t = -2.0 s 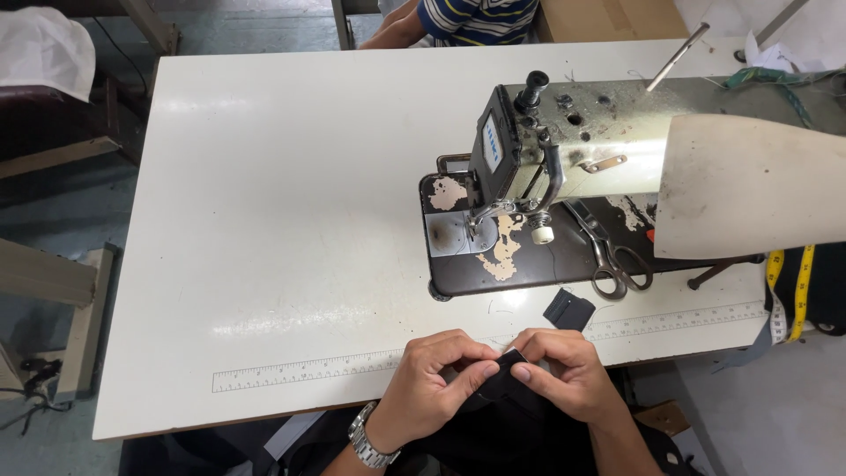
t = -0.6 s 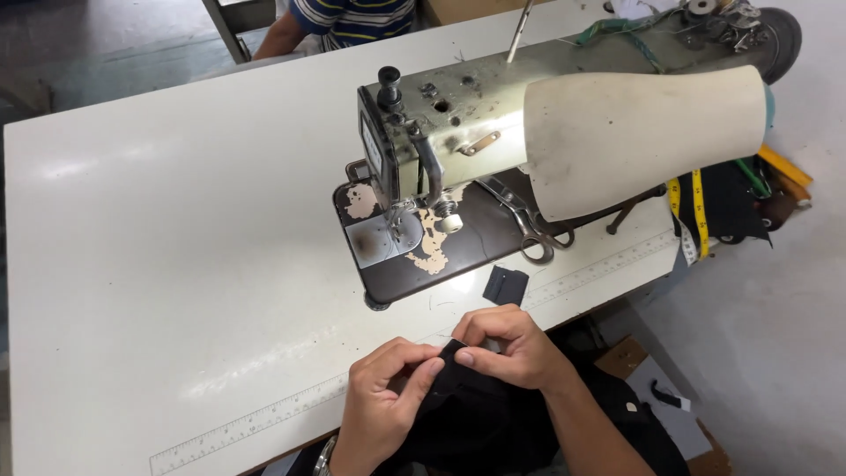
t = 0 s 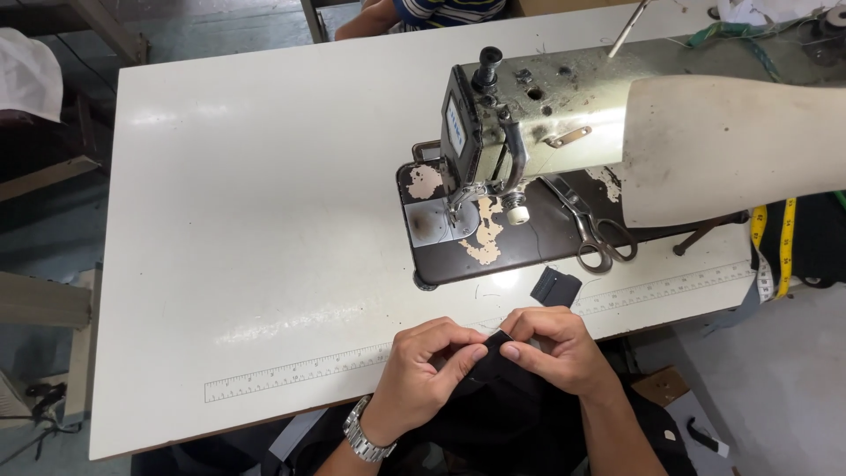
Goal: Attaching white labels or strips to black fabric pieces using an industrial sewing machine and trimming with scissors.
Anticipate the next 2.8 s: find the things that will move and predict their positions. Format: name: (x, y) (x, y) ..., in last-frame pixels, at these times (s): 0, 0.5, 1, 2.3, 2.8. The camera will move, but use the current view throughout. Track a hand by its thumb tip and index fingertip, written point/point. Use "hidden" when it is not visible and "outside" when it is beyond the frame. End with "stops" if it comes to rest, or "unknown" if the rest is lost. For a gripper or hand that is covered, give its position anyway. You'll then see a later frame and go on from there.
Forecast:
black fabric garment: (497, 391) (497, 391) (507, 384) (501, 416) (520, 465)
left hand: (484, 351)/(488, 345) (487, 352)/(489, 344) (492, 382)/(483, 331) (493, 373)/(490, 368) (537, 416)/(537, 399)
right hand: (502, 348)/(519, 359) (504, 347)/(523, 359) (540, 331)/(547, 355) (585, 433)/(581, 442) (536, 431)/(563, 426)

